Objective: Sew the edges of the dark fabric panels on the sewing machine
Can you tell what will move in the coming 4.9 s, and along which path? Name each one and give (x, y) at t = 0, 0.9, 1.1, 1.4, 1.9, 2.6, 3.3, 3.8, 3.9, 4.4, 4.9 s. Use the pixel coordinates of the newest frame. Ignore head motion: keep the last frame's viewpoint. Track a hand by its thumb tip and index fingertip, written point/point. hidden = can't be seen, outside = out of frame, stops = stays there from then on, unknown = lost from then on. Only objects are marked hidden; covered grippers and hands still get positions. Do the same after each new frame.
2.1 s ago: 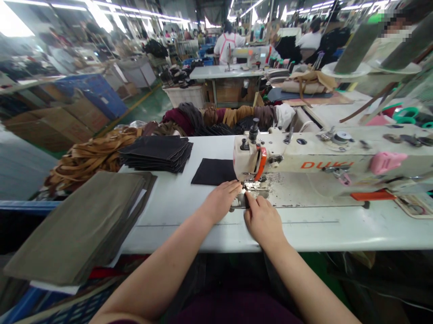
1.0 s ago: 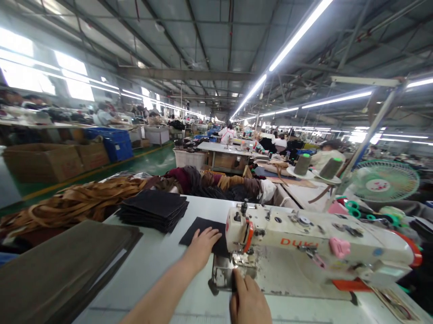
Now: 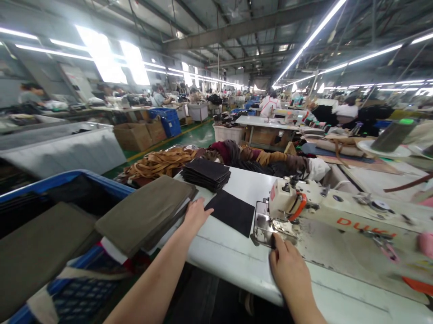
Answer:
dark fabric panel with olive reverse: (229, 212) (205, 165) stops
dark fabric panel with olive reverse: (147, 211) (147, 211) (147, 211) (152, 205) (155, 207) (216, 248) (235, 246) (237, 245) (237, 244) (237, 240) (237, 237)
left hand: (211, 209)/(206, 203) (187, 166)/(182, 161) (181, 180)/(177, 176) (158, 216)/(157, 210) (153, 208)/(153, 209) (225, 245)/(226, 247) (211, 244)/(202, 257) (245, 237)/(246, 222) (251, 237)/(250, 230) (250, 228)/(247, 227) (250, 226)/(248, 226)
right hand: (278, 248)/(276, 233) (278, 248)/(276, 233) (277, 247)/(276, 233) (276, 248)/(276, 233) (276, 249)/(275, 234) (247, 259)/(232, 243) (256, 264)/(259, 275) (257, 263)/(261, 277) (258, 263)/(262, 275) (264, 260)/(263, 241) (263, 258)/(261, 243)

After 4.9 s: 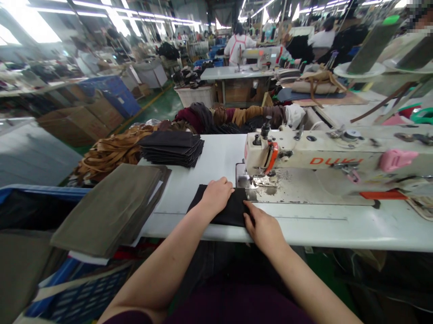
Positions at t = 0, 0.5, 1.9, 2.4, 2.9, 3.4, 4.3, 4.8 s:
dark fabric panel with olive reverse: (219, 204) (218, 204) (228, 195) (228, 194) (227, 190) (228, 178) (228, 166) (227, 165)
left hand: (232, 189)/(230, 191) (232, 190)/(230, 188) (249, 198)/(256, 190) (249, 197)/(255, 188) (246, 198)/(253, 190) (244, 202)/(252, 195) (244, 188)/(251, 181) (238, 176)/(243, 173)
right hand: (247, 214)/(244, 202) (247, 214)/(245, 201) (258, 205)/(255, 195) (258, 207)/(256, 197) (258, 207)/(256, 196) (257, 203)/(254, 194) (259, 202)/(257, 188) (260, 202)/(257, 188)

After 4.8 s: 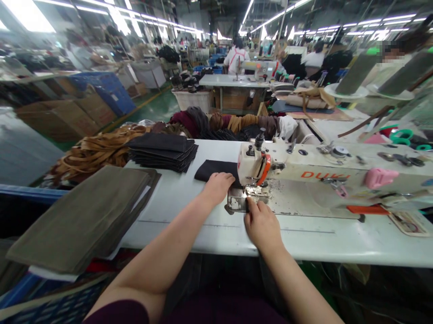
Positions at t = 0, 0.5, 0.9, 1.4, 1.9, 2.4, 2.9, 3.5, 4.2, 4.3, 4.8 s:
dark fabric panel with olive reverse: (219, 173) (203, 181) (216, 216) (216, 214) (219, 214) (219, 215) (218, 215) (218, 215) (220, 211) stops
left hand: (230, 184)/(236, 181) (205, 187)/(209, 178) (215, 205)/(210, 203) (214, 215)/(207, 195) (220, 217)/(208, 195) (220, 217)/(208, 195) (234, 213)/(241, 201) (242, 213)/(248, 200) (241, 209)/(248, 198) stops
right hand: (251, 212)/(249, 198) (252, 212)/(249, 199) (259, 211)/(257, 204) (243, 223)/(245, 226) (246, 223)/(252, 231) (245, 227)/(250, 232) (247, 225)/(254, 224) (247, 224)/(254, 224) (248, 220)/(255, 221) stops

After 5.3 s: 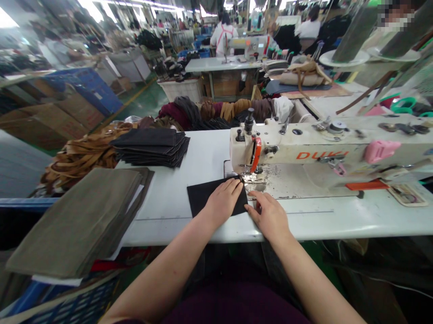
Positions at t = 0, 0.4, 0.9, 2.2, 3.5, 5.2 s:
dark fabric panel with olive reverse: (217, 198) (216, 196) (216, 184) (217, 171) (146, 139) (149, 139)
dark fabric panel with olive reverse: (82, 216) (82, 216) (82, 216) (82, 216) (82, 216) (37, 205)
left hand: (236, 196)/(243, 185) (239, 216)/(245, 209) (233, 201)/(243, 194) (225, 174)/(236, 174) (139, 142)/(139, 142) (23, 224)/(36, 220)
right hand: (248, 205)/(250, 195) (247, 203)/(246, 191) (247, 200)/(245, 188) stops

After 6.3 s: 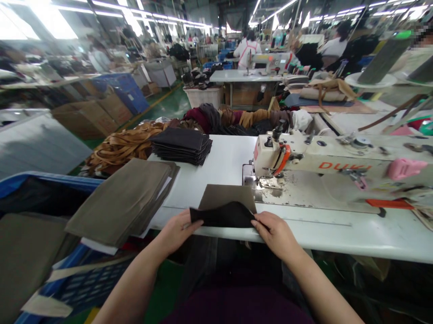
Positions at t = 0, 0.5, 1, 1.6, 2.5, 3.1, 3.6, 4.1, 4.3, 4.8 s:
dark fabric panel with olive reverse: (226, 207) (228, 208) (228, 209) (226, 207) (224, 206) (228, 202) (231, 197) (231, 195) stops
left hand: (200, 222)/(205, 223) (219, 200)/(221, 189) (238, 195)/(235, 195) (239, 192)/(236, 192) (246, 202)/(252, 198) (250, 206)/(256, 197) (254, 199)/(260, 193) stops
right hand: (254, 221)/(252, 225) (256, 220)/(253, 221) (256, 221)/(255, 207) (256, 217)/(252, 205) (256, 216)/(252, 204) (260, 215)/(258, 204) (262, 208)/(262, 197) stops

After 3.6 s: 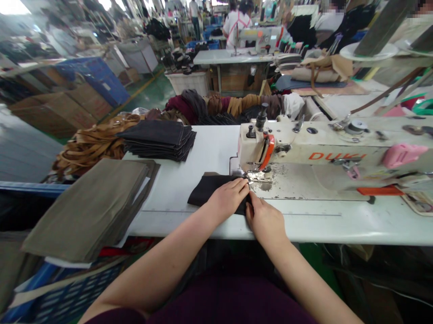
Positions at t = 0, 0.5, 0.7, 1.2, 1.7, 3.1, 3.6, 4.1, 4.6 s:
dark fabric panel with olive reverse: (218, 193) (218, 191) (219, 191) (219, 189) (220, 176) (220, 159) (215, 163) (210, 188) (220, 204)
left hand: (242, 195)/(248, 187) (243, 193)/(249, 186) (243, 193)/(249, 186) (240, 193)/(247, 185) (239, 204)/(246, 196) (236, 178)/(243, 170) (223, 175)/(231, 165) (218, 194)/(220, 188) (213, 192)/(213, 192)
right hand: (251, 204)/(251, 192) (251, 202)/(251, 190) (251, 203)/(251, 190) (251, 204)/(250, 192) (250, 200)/(248, 190) (254, 199)/(251, 184) stops

